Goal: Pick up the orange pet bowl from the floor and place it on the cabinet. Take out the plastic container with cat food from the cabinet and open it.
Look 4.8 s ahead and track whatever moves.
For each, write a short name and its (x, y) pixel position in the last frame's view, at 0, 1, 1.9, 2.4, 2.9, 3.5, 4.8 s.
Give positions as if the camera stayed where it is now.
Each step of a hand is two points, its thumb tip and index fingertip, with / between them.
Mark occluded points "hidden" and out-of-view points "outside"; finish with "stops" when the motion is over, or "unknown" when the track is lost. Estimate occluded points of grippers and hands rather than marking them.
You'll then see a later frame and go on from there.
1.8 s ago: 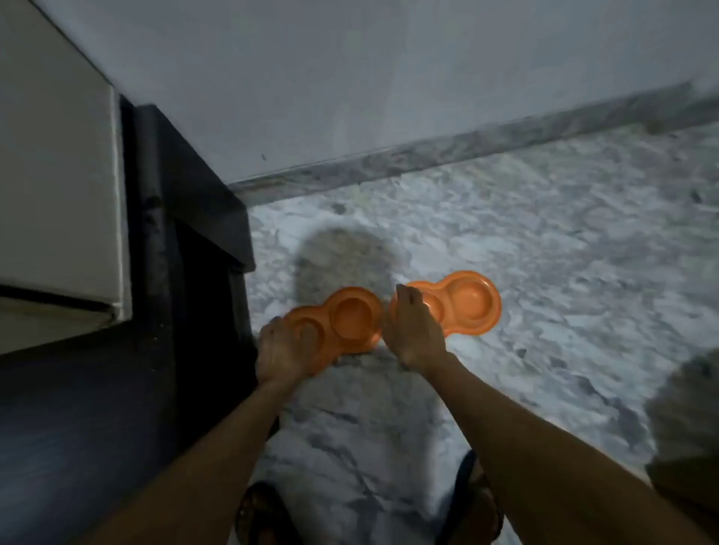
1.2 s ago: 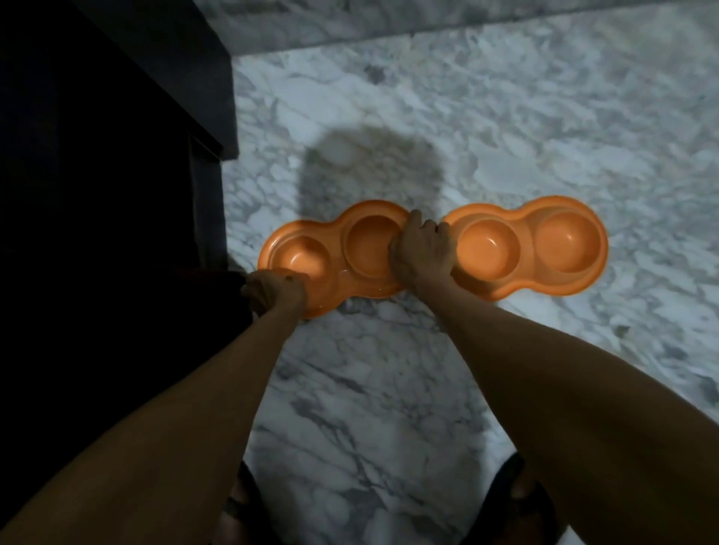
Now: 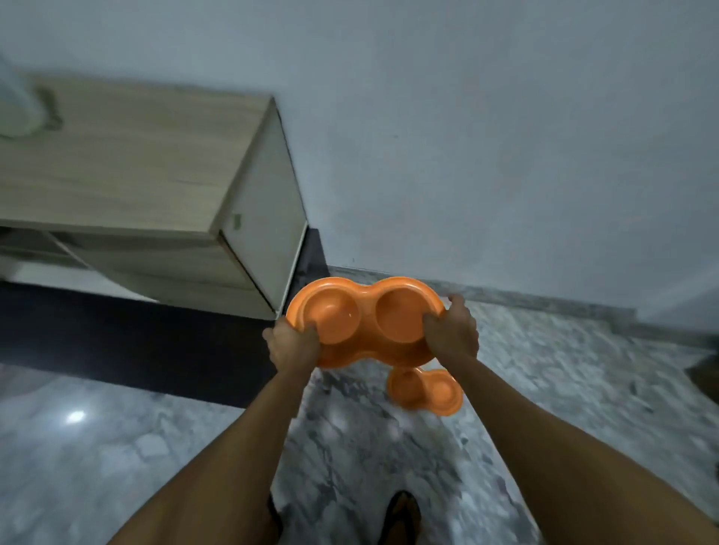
orange double pet bowl: (366, 321) outside outside outside outside outside outside
left hand: (310, 321)/(292, 325) outside outside outside outside outside outside
right hand: (428, 312)/(450, 298) outside/(9, 156) outside outside outside outside outside

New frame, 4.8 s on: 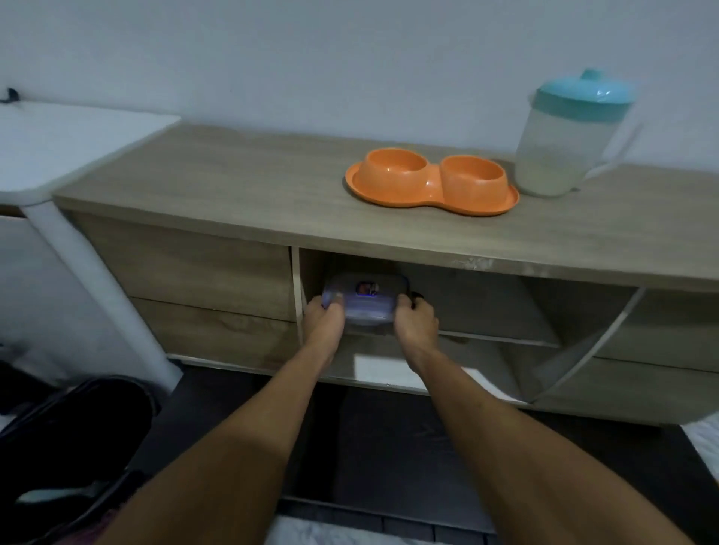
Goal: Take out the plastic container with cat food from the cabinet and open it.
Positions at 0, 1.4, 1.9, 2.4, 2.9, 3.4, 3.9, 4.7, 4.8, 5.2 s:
clear plastic cat food container: (365, 314) (281, 134) (289, 159) (291, 169) (288, 174) (285, 162) (288, 177) (282, 159) (283, 156) (284, 146)
clip-lock container lid with label: (365, 293) (283, 113) (291, 142) (294, 152) (291, 158) (288, 146) (291, 160) (283, 140) (283, 136) (270, 95)
left hand: (339, 296)/(341, 301) (240, 109)/(253, 115) (252, 148)/(262, 154) (246, 114)/(251, 155) (250, 120)/(251, 160) (236, 116)/(204, 142) (282, 150)/(269, 182) (273, 130)/(265, 150) (269, 127)/(264, 146) (222, 110)/(253, 154)
right hand: (403, 296)/(402, 302) (328, 117)/(317, 128) (326, 142)/(319, 151) (347, 122)/(341, 149) (341, 129)/(340, 152) (317, 117)/(325, 124) (279, 125)/(284, 150) (323, 127)/(330, 148) (326, 128)/(331, 146) (309, 85)/(310, 73)

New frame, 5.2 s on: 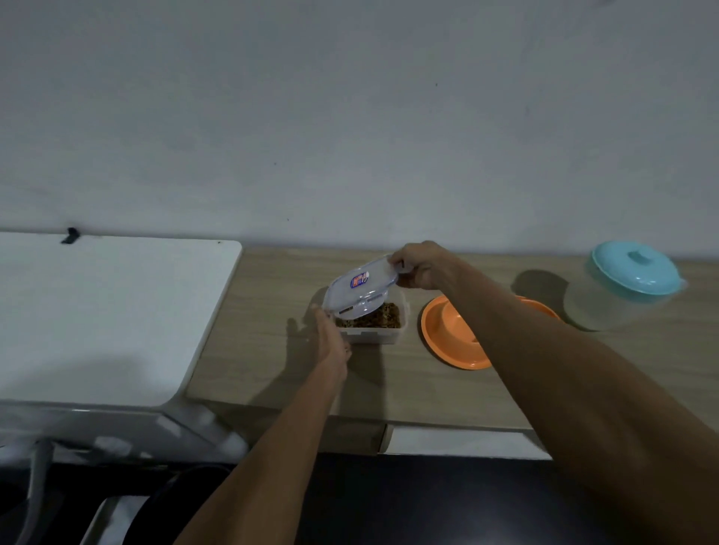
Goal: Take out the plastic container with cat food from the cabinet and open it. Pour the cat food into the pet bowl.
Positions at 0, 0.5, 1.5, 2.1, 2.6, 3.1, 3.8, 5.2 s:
clear plastic cat food container: (371, 318) (367, 315) (369, 316) (458, 287) (542, 294) (528, 292) (524, 292) (512, 279)
clip-lock container lid with label: (361, 285) (369, 264) (366, 275) stops
left hand: (321, 305)/(340, 318) (338, 317)/(343, 317) (338, 314)/(342, 314) (400, 293)/(403, 303) (458, 355)/(433, 324) stops
right hand: (390, 265)/(394, 261) (398, 256)/(400, 254) (394, 310)/(403, 316) (485, 274)/(488, 282) (558, 284)/(579, 297) (532, 286)/(560, 290) (526, 289)/(554, 289) (548, 274)/(555, 277)

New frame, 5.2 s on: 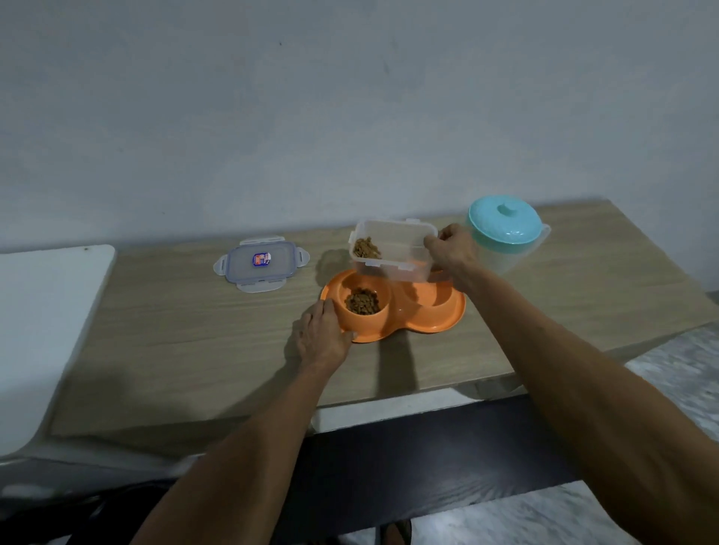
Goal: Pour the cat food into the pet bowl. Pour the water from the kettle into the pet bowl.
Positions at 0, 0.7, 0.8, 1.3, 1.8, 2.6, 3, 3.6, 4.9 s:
clear plastic cat food container: (392, 248) (348, 243) stops
water pitcher with blue lid: (502, 234) (502, 234) (502, 234) (502, 234) (502, 234) (494, 236) (489, 232) (485, 243) (487, 243)
left hand: (356, 332)/(333, 301) (356, 332)/(328, 295) (356, 332)/(328, 296) (360, 330)/(330, 288) (427, 309)/(397, 270) (440, 316)/(395, 274) stops
right hand: (428, 238)/(435, 240) (378, 227)/(378, 227) (376, 228)/(376, 228) (392, 217)/(395, 228) (514, 186)/(508, 193) (525, 203)/(528, 218) (507, 189)/(521, 208) (492, 194)/(509, 211) (493, 194)/(509, 209)

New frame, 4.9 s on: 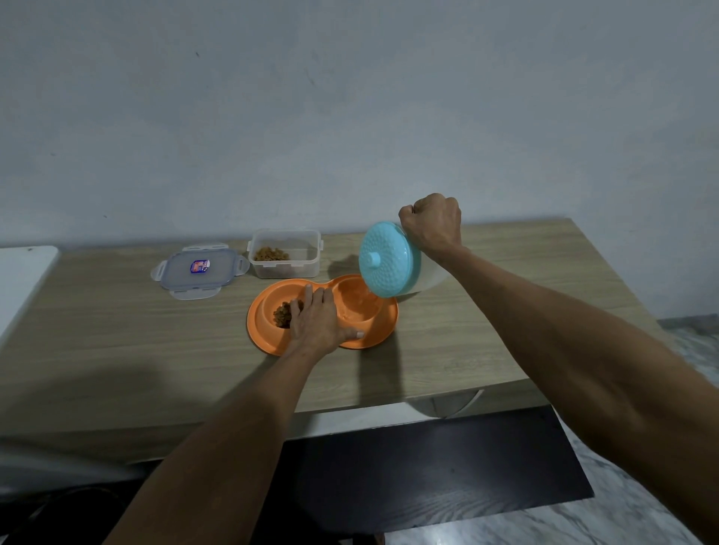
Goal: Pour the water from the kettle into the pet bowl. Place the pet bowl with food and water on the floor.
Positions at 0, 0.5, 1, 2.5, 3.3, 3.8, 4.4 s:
orange double pet bowl: (324, 314) (324, 314) (324, 314) (324, 314) (325, 313) (323, 318) (434, 358)
water pitcher with blue lid: (403, 260) (405, 260) (405, 259) (419, 253) (424, 257) stops
left hand: (363, 332)/(327, 286) (364, 331)/(328, 285) (364, 331)/(328, 285) (363, 333)/(327, 288) (284, 303)/(248, 306) (274, 311)/(260, 329) (387, 340)/(361, 344)
right hand: (415, 210)/(426, 226) (417, 211)/(430, 226) (416, 210)/(427, 226) (451, 235)/(457, 242) (421, 297)/(429, 309) (371, 310)/(393, 323) (501, 369)/(515, 383)

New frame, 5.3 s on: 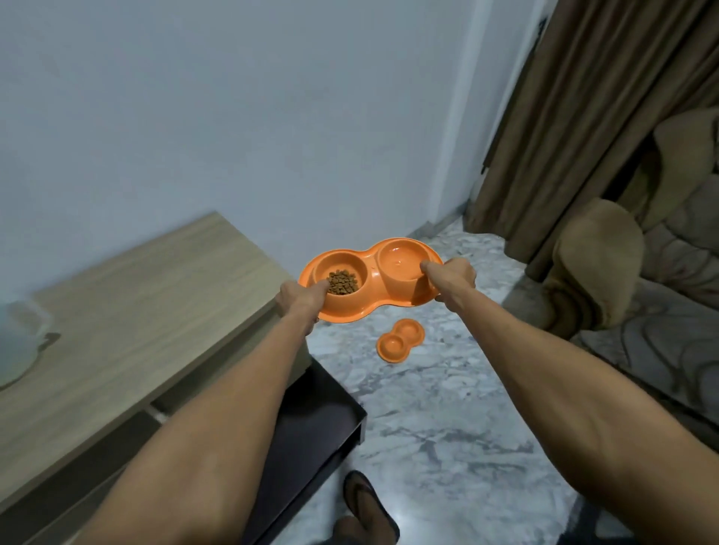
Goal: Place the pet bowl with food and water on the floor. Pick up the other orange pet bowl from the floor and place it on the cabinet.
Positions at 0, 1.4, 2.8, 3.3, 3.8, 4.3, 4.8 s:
orange double pet bowl: (373, 278) (354, 341) (352, 363) stops
orange double pet bowl: (401, 340) (401, 340) (401, 340) (401, 340) (401, 334) (401, 276) (382, 232)
left hand: (330, 279)/(316, 296) (337, 352)/(332, 366) (335, 372)/(326, 386) (388, 348)/(376, 364) (391, 343)/(382, 352) (387, 286)/(375, 297) (360, 247)/(347, 263)
right hand: (422, 264)/(435, 274) (370, 331)/(376, 333) (369, 351)/(374, 350) (410, 328)/(419, 323) (419, 325)/(424, 324) (425, 265)/(430, 265) (416, 214)/(425, 215)

